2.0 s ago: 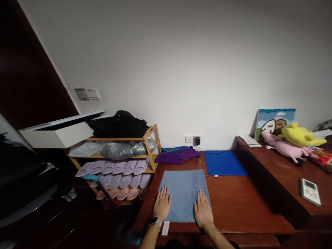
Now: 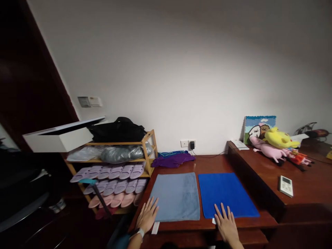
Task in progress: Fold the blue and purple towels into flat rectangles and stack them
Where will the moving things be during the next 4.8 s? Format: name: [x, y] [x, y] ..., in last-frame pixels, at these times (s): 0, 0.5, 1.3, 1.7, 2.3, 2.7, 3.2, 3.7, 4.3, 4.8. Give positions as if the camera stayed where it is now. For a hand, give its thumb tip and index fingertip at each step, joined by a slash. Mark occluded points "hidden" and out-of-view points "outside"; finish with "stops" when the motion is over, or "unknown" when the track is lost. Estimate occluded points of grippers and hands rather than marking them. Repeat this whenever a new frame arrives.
light grey-blue towel: [174, 196] [172, 201] outside [228, 234] [226, 175] [224, 186] [225, 190] [225, 190] [219, 168] [217, 164]
royal blue towel: [226, 194] [237, 198] [237, 198] [237, 198] [237, 198] [237, 198] hidden hidden hidden hidden
left hand: [157, 206]/[158, 196] [149, 235]/[153, 218] [143, 219]/[147, 212] [187, 188]/[186, 188] [202, 185]/[204, 186] [203, 208]/[206, 210] [203, 216]/[207, 218] [163, 198]/[162, 191] [161, 199]/[160, 191] [160, 200]/[161, 192]
right hand: [216, 217]/[213, 208] [197, 231]/[189, 219] [247, 215]/[236, 203] [252, 185]/[247, 183] [256, 183]/[250, 181] [256, 205]/[251, 201] [256, 212]/[251, 210] [213, 198]/[214, 189] [211, 173]/[212, 168] [212, 167]/[212, 165]

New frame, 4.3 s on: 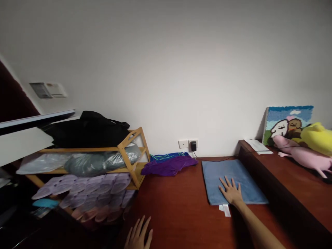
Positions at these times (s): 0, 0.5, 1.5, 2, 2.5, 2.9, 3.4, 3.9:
light grey-blue towel: [231, 181] [229, 174] stops
purple towel: [170, 165] [170, 165] [169, 168] [157, 191] outside hidden hidden hidden
left hand: [150, 231]/[150, 216] [149, 233]/[150, 218] [145, 236]/[150, 220] [145, 236]/[149, 220] [153, 244]/[161, 230] outside unknown
right hand: [220, 187]/[220, 178] [221, 178]/[220, 173] [180, 180]/[177, 172] [183, 209]/[182, 192] outside unknown

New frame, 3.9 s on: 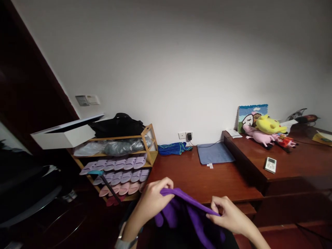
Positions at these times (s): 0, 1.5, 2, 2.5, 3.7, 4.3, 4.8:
purple towel: [188, 216] [194, 211] [201, 205] [194, 197] [194, 186] stops
left hand: [169, 193]/[170, 194] [122, 194]/[116, 197] [120, 194]/[118, 192] [128, 175]/[127, 174] [167, 173]/[167, 168] [164, 176]/[163, 171] [156, 183]/[158, 180]
right hand: [211, 216]/[219, 216] [275, 191]/[273, 178] unknown

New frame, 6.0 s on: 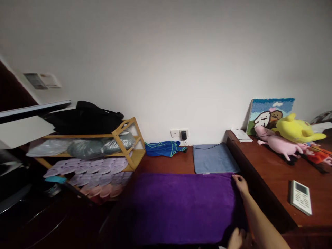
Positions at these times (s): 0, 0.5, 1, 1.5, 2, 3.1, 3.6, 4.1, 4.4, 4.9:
purple towel: [184, 207] [172, 208] [158, 215] [161, 211] [157, 209] [194, 198] [175, 199] [172, 199] stops
left hand: [252, 238]/[251, 242] [192, 239]/[199, 232] outside/[109, 247] unknown
right hand: [233, 174]/[234, 177] [218, 160]/[215, 160] [146, 168]/[144, 168] [142, 178]/[142, 176] [137, 172]/[140, 171] [193, 143]/[194, 140] [157, 202]/[155, 198] [185, 232]/[188, 215] [187, 199]/[189, 188] [181, 178]/[187, 170]

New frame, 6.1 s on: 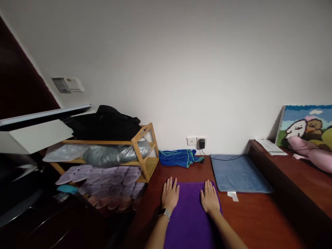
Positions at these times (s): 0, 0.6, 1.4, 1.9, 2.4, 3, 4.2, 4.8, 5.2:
left hand: [180, 187]/[178, 179] [179, 189]/[176, 181] [201, 196]/[199, 187] [181, 192]/[178, 183] [200, 202]/[199, 190] [179, 204]/[175, 193] [192, 229]/[190, 211] [172, 240]/[168, 220] [175, 239]/[171, 221]
right hand: [202, 191]/[206, 182] [202, 191]/[207, 182] [205, 192]/[209, 182] [204, 193]/[209, 184] [205, 200]/[208, 189] [204, 199]/[209, 189] [210, 235]/[214, 217] [211, 236]/[214, 218] [212, 248]/[215, 228]

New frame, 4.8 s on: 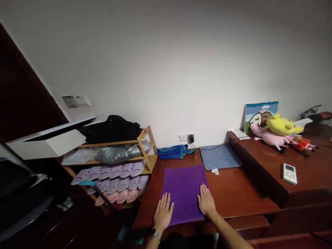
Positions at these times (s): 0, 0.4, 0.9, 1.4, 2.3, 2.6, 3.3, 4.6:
left hand: [173, 203]/[169, 194] [175, 202]/[171, 193] [185, 205]/[182, 195] [171, 208]/[168, 198] [172, 192]/[169, 185] [184, 183]/[182, 176] [176, 180]/[171, 174] [174, 170]/[171, 166]
right hand: [199, 196]/[202, 187] [199, 202]/[202, 192] [200, 202]/[202, 192] [197, 189]/[200, 181] [195, 182]/[198, 175] [195, 181]/[198, 174] [193, 176]/[196, 169] [194, 171]/[197, 165]

